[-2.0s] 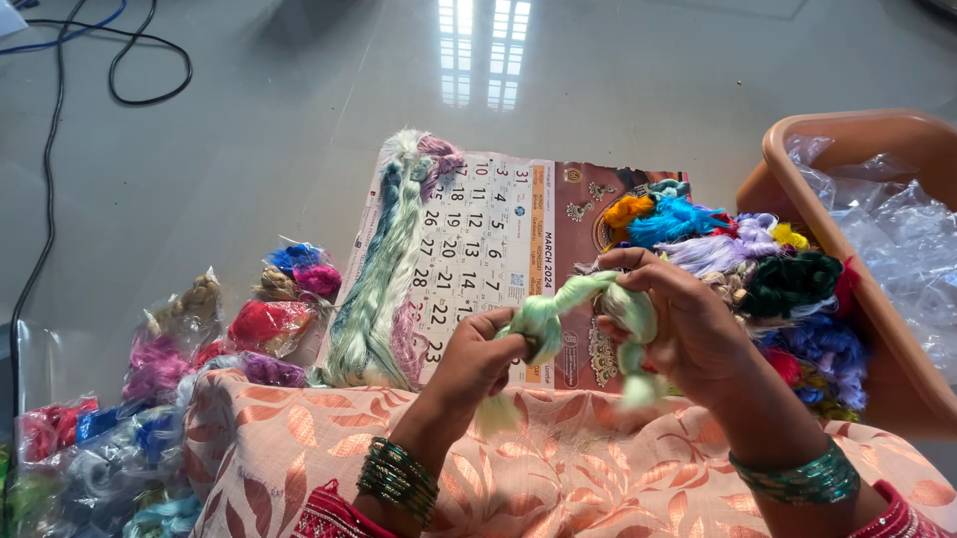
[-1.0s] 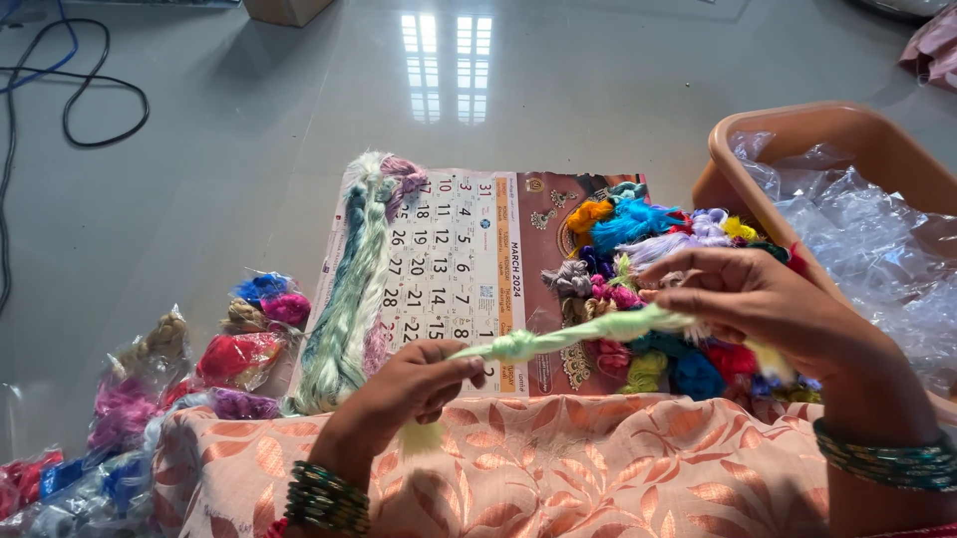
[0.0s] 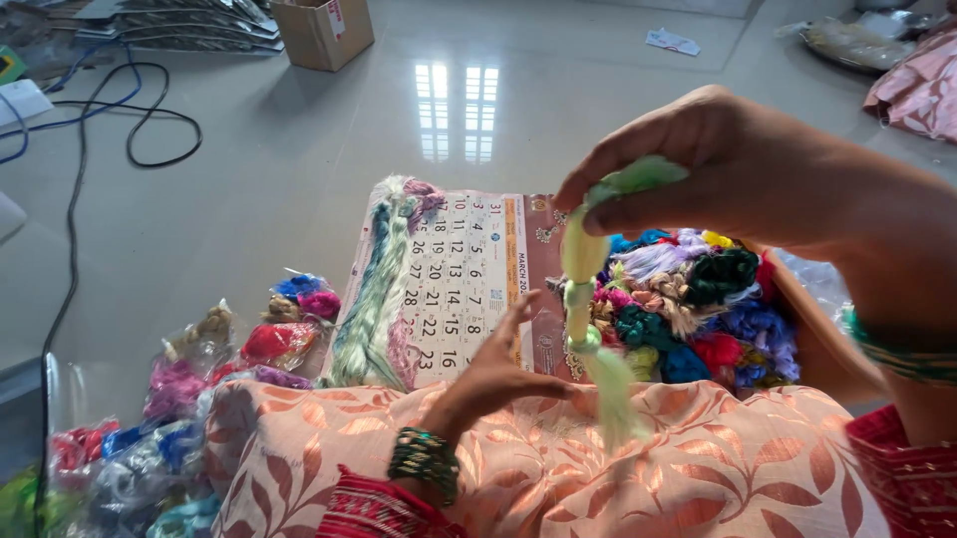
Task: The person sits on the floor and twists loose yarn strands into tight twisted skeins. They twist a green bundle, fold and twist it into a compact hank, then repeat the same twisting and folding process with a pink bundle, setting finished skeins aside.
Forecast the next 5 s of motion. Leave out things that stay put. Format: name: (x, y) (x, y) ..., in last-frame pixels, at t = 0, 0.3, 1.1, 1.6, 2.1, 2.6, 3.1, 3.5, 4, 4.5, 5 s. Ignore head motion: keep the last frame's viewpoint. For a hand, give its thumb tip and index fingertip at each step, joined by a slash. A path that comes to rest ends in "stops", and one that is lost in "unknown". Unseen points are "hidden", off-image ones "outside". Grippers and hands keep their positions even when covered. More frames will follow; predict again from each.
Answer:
light green yarn bundle: (580, 296) (595, 293) (537, 389) (550, 331) (539, 316) (520, 312) (534, 294) (521, 331) (535, 340) (530, 331) (522, 330)
left hand: (567, 393)/(533, 291) (561, 394)/(573, 398) (520, 340)/(563, 400) (536, 323)/(537, 329) (521, 303)/(523, 314) (508, 297)/(522, 316) (487, 310)/(495, 305) (508, 299)/(524, 316) (542, 334)/(529, 306) (536, 333)/(542, 323) (525, 314)/(533, 312)
right hand: (605, 224)/(569, 205) (776, 173)/(737, 154) (560, 340)/(539, 331) (560, 289)/(544, 316) (551, 310)/(541, 301) (543, 315)/(534, 292) (593, 282)/(580, 269) (541, 361)/(525, 341) (539, 320)/(532, 309) (551, 306)/(545, 293) (535, 325)/(522, 295)

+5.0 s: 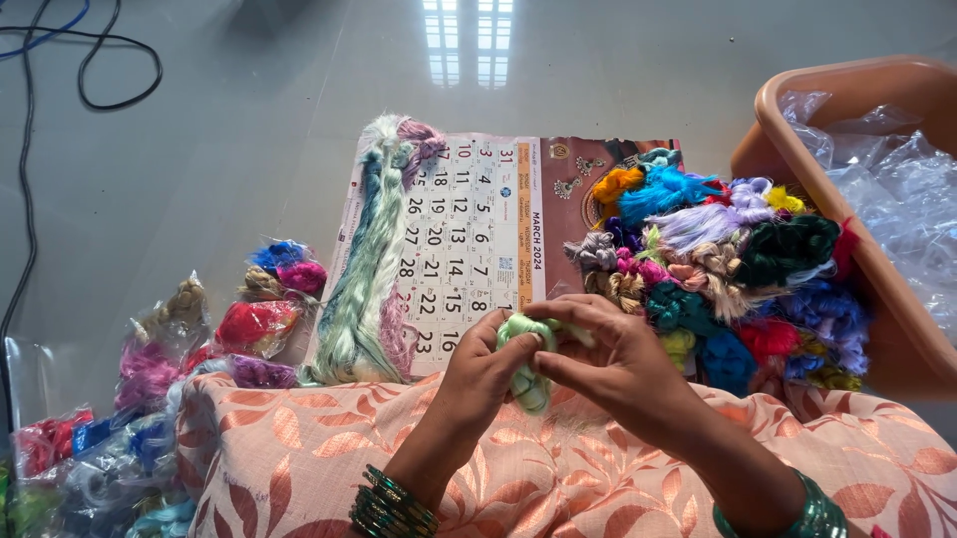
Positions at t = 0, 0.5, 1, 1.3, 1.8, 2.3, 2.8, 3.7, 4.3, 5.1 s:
light green yarn bundle: (526, 356) (542, 350) (560, 345) (564, 344) (564, 343) (537, 341) (563, 346) (547, 331) (694, 387) (694, 387)
pale sage and cream yarn bundle: (359, 272) (359, 272) (359, 272) (359, 272) (359, 272) (359, 272) (359, 272) (359, 272) (359, 272) (353, 249)
left hand: (532, 333)/(542, 326) (546, 337)/(528, 323) (548, 330)/(536, 327) (538, 331)/(540, 343) (531, 326)/(527, 339) (504, 310)/(520, 321) (527, 315)/(546, 324) (541, 353)/(536, 316) (362, 293)/(357, 276) (423, 331)/(429, 318)
right hand: (543, 355)/(526, 312) (553, 344)/(543, 314) (566, 330)/(557, 309) (573, 318)/(562, 299) (580, 316)/(575, 290) (559, 323)/(552, 298) (587, 312)/(586, 294) (545, 340)/(550, 302) (639, 347)/(633, 326) (388, 193)/(391, 168)

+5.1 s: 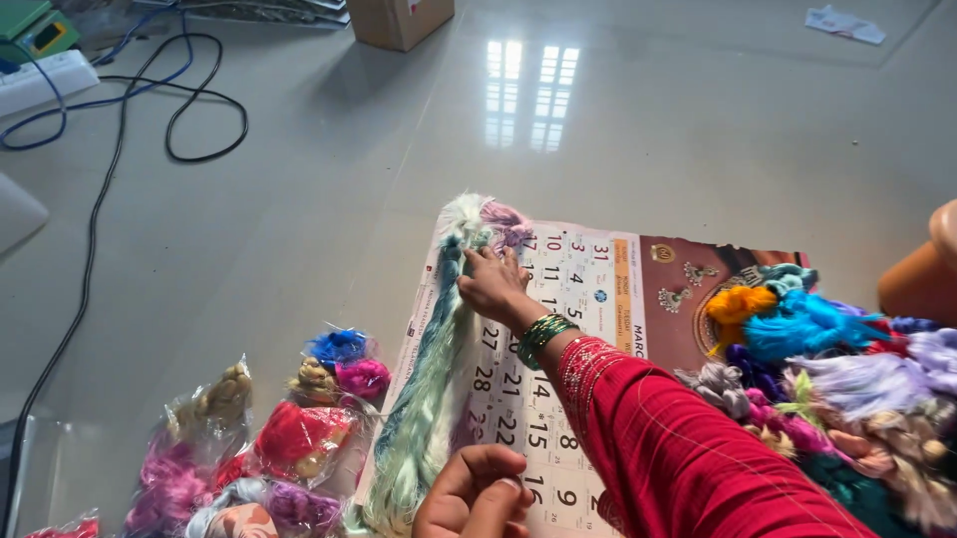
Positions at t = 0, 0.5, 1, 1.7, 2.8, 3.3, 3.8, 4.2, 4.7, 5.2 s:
pale sage and cream yarn bundle: (432, 374) (445, 360) (464, 364) hidden hidden hidden hidden hidden hidden hidden
left hand: (505, 485)/(514, 467) (524, 479)/(535, 462) (522, 470)/(533, 457) (431, 450)/(437, 437) outside/(943, 502) (603, 516)/(604, 495) outside/(944, 414) outside outside/(739, 456) (705, 534)/(696, 511)
right hand: (463, 278)/(467, 246) (537, 300)/(536, 267) (584, 301)/(570, 306) (736, 361)/(683, 327) outside unknown

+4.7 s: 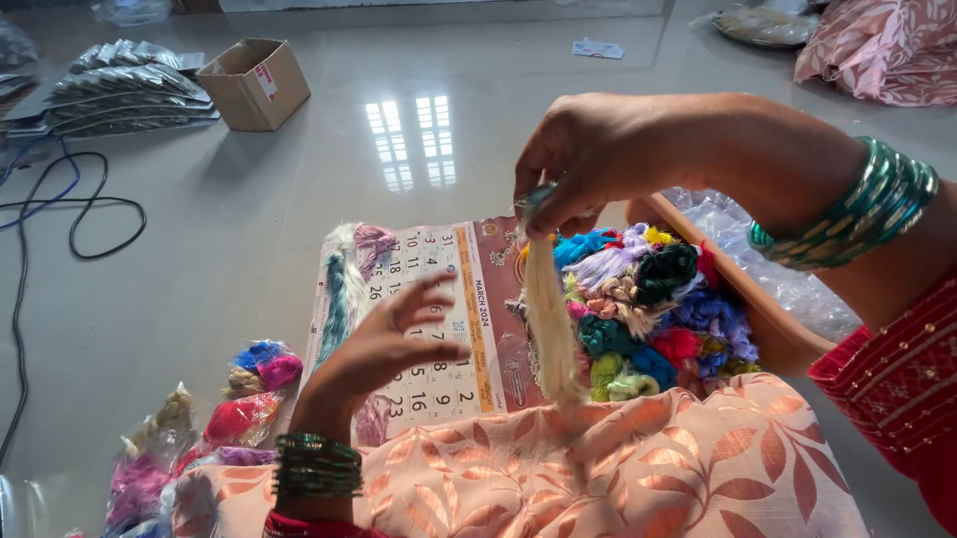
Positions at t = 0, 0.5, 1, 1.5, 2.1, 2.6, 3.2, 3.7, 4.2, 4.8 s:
pale sage and cream yarn bundle: (549, 306) (518, 269) (558, 285) (529, 289) (547, 339) (513, 324) (571, 333) (530, 330) (439, 369) (463, 354)
left hand: (465, 357)/(456, 277) (495, 350)/(495, 344) (493, 361)/(480, 302) (501, 362)/(506, 356) (555, 317)/(529, 201) (482, 367)/(504, 382) (537, 356)/(496, 259) (511, 369)/(518, 391) (397, 332)/(420, 337) (433, 318)/(476, 351)
right hand: (531, 230)/(534, 222) (553, 135)/(563, 127) (558, 183)/(557, 173) (553, 193)/(561, 189) (532, 265)/(525, 254) (624, 232)/(605, 219) (574, 263)/(545, 243) (635, 259)/(616, 244) (542, 455)/(498, 453) (498, 335)/(486, 332)

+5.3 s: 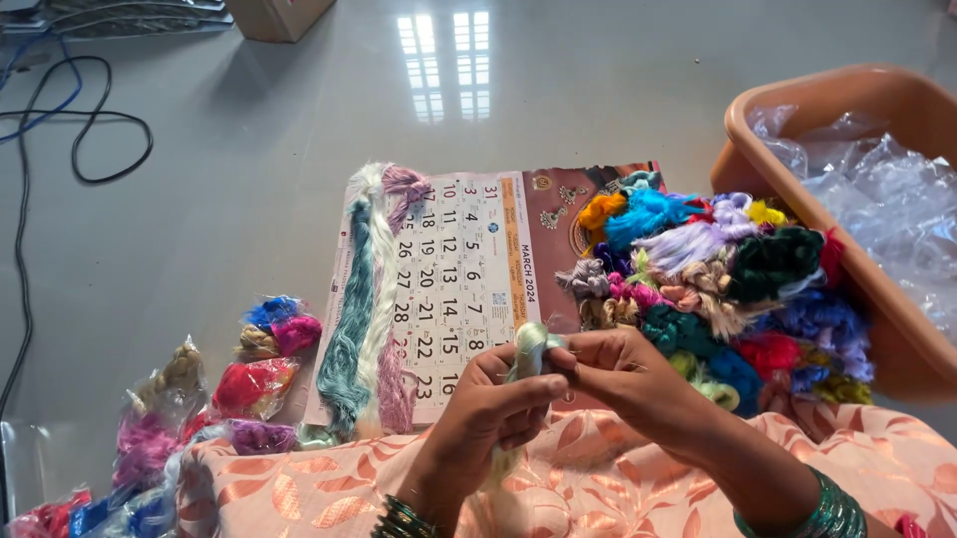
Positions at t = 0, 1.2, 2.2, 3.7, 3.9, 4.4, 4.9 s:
pale sage and cream yarn bundle: (526, 359) (545, 363) (548, 343) (562, 321) (564, 311) (630, 351) (647, 450)
left hand: (549, 374)/(564, 370) (543, 377)/(550, 363) (534, 356)/(523, 325) (502, 352)/(509, 335) (502, 352)/(509, 335) (548, 419)/(525, 338) (637, 467)/(590, 333)
right hand: (557, 359)/(529, 373) (581, 332)/(569, 324) (581, 346)/(557, 328) (625, 322)/(619, 307) (625, 308)/(620, 292) (652, 310)/(619, 304) (705, 385)/(639, 378)

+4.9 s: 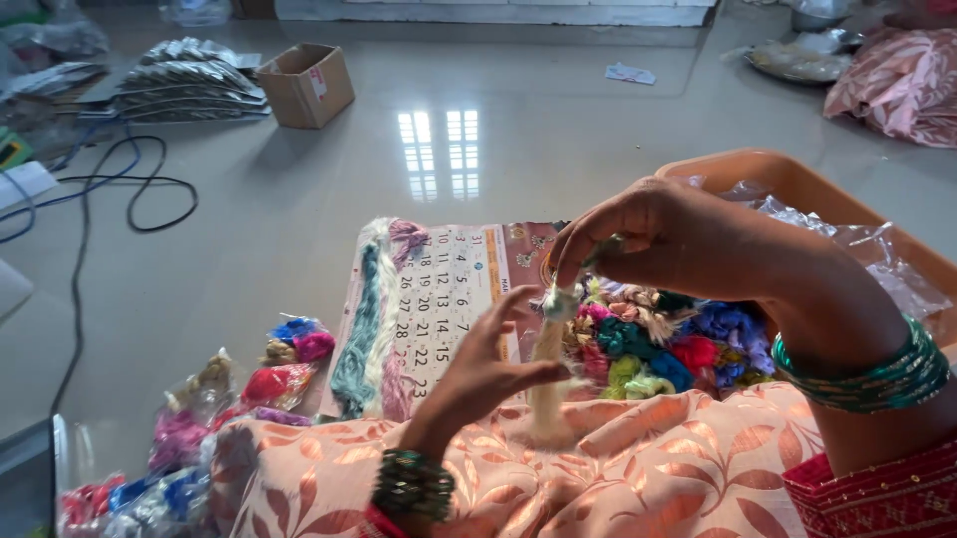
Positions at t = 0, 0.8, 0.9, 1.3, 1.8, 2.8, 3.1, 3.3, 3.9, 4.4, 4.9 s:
pale sage and cream yarn bundle: (556, 317) (617, 326) (608, 322) (605, 316) (594, 335) (624, 366) (580, 356) (547, 356) (568, 320) (611, 356) (589, 331)
left hand: (570, 374)/(542, 295) (587, 392)/(564, 296) (643, 361)/(613, 292) (528, 395)/(522, 391) (633, 360)/(616, 304) (473, 406)/(469, 368) (465, 367)/(470, 326) (532, 400)/(536, 325) (493, 373)/(489, 355) (508, 400)/(530, 376) (500, 308)/(524, 296)
right hand: (584, 278)/(551, 277) (643, 286)/(603, 277) (648, 294)/(612, 281) (665, 291)/(645, 276) (622, 314)/(590, 288) (643, 310)/(614, 280) (610, 321)/(577, 307) (592, 326)/(555, 312) (636, 308)/(607, 298) (665, 314)/(636, 282) (635, 300)/(626, 295)

